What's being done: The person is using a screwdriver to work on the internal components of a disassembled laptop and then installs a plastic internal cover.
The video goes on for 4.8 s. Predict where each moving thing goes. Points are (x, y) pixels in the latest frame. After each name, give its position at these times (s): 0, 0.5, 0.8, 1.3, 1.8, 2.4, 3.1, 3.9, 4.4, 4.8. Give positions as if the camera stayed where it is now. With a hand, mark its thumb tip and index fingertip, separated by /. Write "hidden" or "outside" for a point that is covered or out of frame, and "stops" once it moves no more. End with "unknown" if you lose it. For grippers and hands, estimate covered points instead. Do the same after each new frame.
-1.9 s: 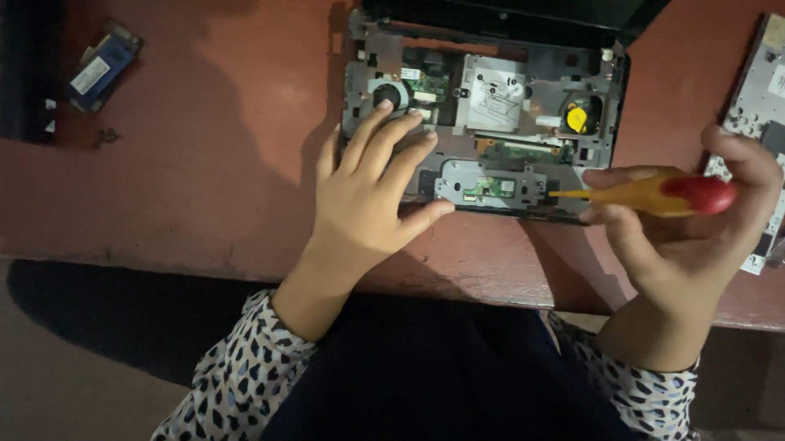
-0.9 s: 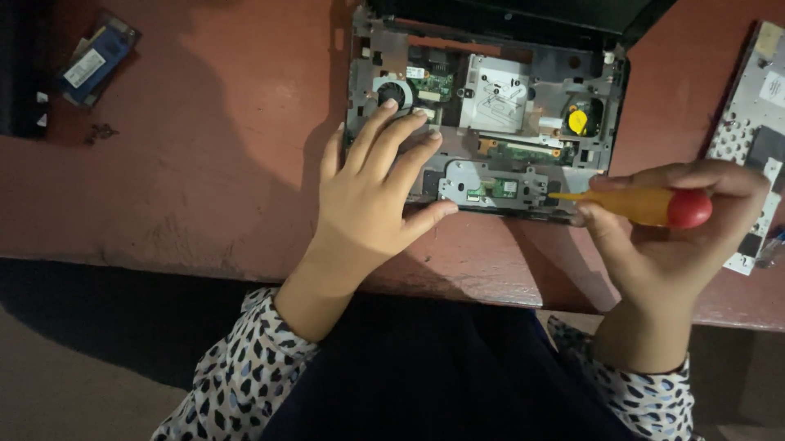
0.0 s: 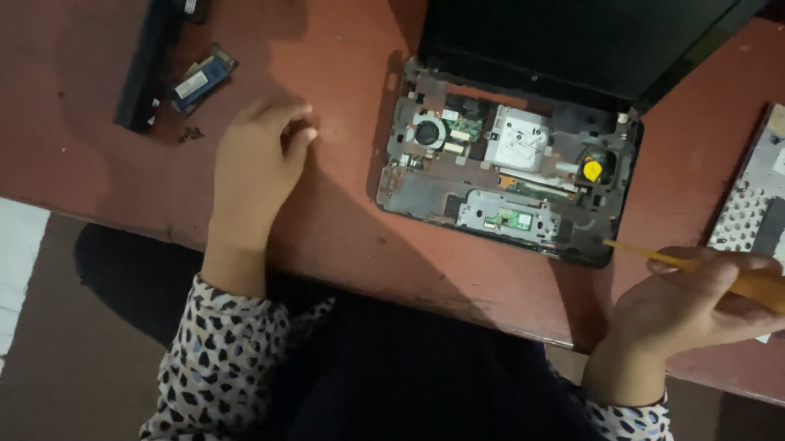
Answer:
yellow screwdriver with red cap: (718, 274) (720, 276) (683, 368) (676, 372) (671, 350) (621, 341) (543, 199) (524, 196) (531, 184) (528, 188)
tiny black screw: hidden hidden hidden (486, 273) (486, 268) (470, 238) (454, 207) (442, 203) (453, 203) (459, 207)
left hand: (308, 131)/(310, 106) (342, 146)/(352, 146) (458, 261)/(461, 257) (476, 272)/(482, 265) (479, 267)/(486, 261) (483, 265)/(489, 222) (444, 220)/(439, 207) stops
right hand: (728, 255)/(759, 271) (726, 279)/(782, 269) (693, 392)/(757, 370) (690, 406)/(734, 371) (684, 375)/(726, 344) (601, 343)/(671, 339) (516, 203)/(543, 171) (495, 202)/(528, 170) (490, 196)/(527, 155) (510, 204)/(524, 164)

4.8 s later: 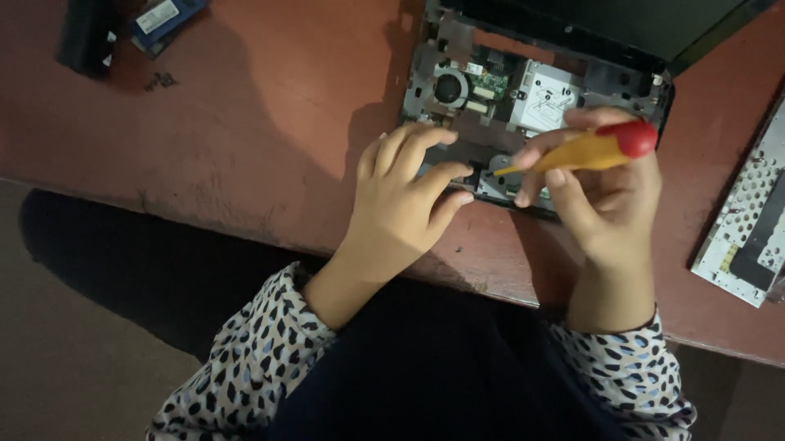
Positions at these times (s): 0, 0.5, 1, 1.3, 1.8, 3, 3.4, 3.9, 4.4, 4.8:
right hand: (552, 171)/(575, 124) (520, 160)/(586, 120) (525, 162)/(592, 121) (525, 150)/(600, 96) (526, 173)/(602, 131) (543, 166)/(609, 121) (515, 158)/(603, 114) (534, 169)/(611, 107) (531, 175)/(596, 101) (521, 173)/(598, 125)

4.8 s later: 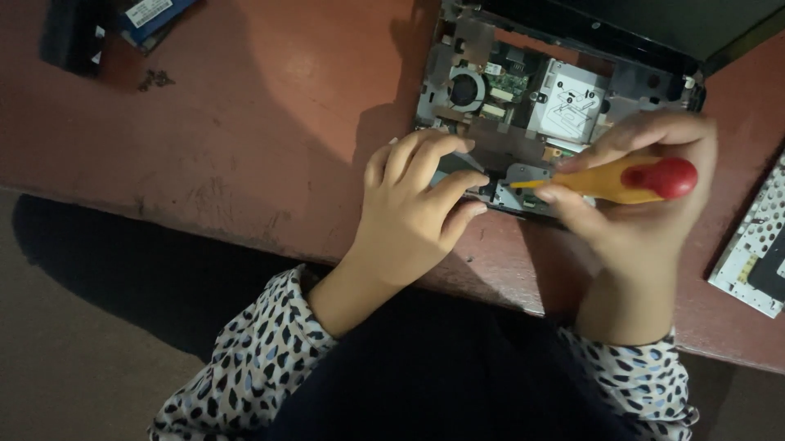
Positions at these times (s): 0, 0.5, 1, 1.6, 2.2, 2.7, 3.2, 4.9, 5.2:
yellow screwdriver with red cap: (606, 181) (602, 174) (600, 182) (585, 178) (563, 184) (639, 156) outside outside outside
left hand: (484, 196)/(479, 182) (483, 196)/(477, 182) (483, 199)/(477, 183) (483, 198)/(476, 183) (483, 197)/(478, 183) (485, 200)/(480, 185) (503, 217)/(496, 159) (489, 201)/(475, 104) (487, 198)/(469, 88)
right hand: (542, 189)/(630, 144) (577, 187)/(650, 136) (536, 172)/(641, 139) (529, 176)/(620, 148) (545, 206)/(638, 148) (571, 175)/(659, 141) outside unknown

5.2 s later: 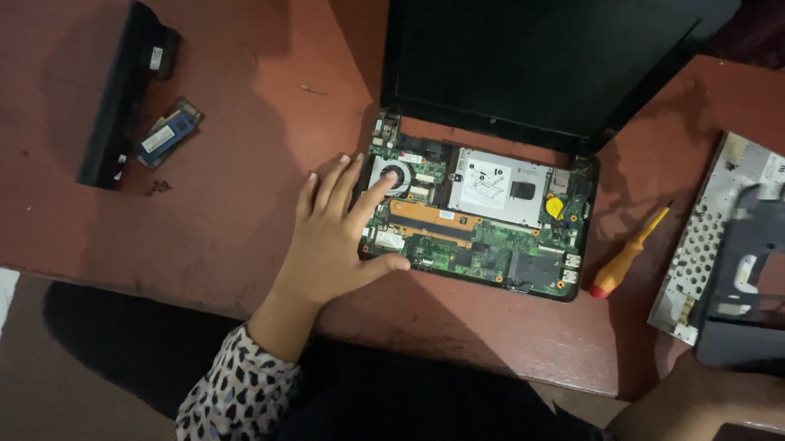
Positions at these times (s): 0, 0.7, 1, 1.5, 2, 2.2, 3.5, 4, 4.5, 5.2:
black plastic palmrest cover: (753, 282) (568, 222) (486, 214) (477, 208) (480, 206) (481, 212) (477, 210) (479, 209) (472, 209) (468, 201)
left hand: (408, 264)/(391, 178) (412, 309)/(385, 182) (404, 292)/(390, 194) (401, 279)/(382, 205) (397, 264)/(376, 200) (399, 272)/(378, 211) (394, 272)/(369, 216) (396, 267)/(374, 213) (402, 259)/(385, 187) (390, 109)/(393, 95)
right hand: (776, 323)/outside (520, 281)/(542, 267) (460, 284)/(468, 277) (620, 216)/(628, 186) (616, 205)/(621, 166) (613, 214)/(625, 168) (604, 194)/(610, 161) (564, 162)/(548, 151) (550, 167)/(545, 153) (515, 144)/(509, 139)

